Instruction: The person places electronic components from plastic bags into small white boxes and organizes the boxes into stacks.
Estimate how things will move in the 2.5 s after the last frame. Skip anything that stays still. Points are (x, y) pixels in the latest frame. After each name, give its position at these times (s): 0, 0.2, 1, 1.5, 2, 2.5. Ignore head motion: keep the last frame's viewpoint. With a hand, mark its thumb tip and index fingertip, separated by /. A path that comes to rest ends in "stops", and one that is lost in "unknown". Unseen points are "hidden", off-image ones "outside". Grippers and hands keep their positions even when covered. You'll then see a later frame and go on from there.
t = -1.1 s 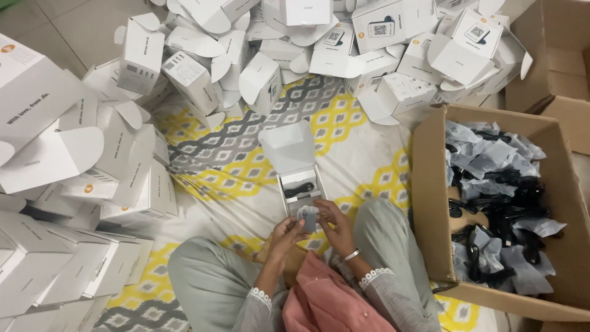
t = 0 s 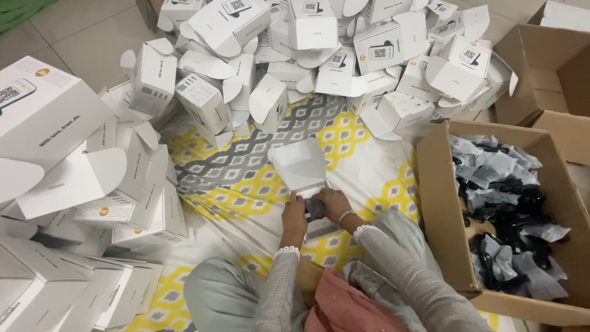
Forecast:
small white box with open lid: (308, 192) (308, 192) (308, 192) (311, 194) (314, 213) (313, 213)
right hand: (319, 214)/(313, 201) (320, 213)/(315, 197) (319, 210)/(316, 199) (332, 224)/(332, 213) (329, 218)/(331, 210) (330, 239)/(323, 194)

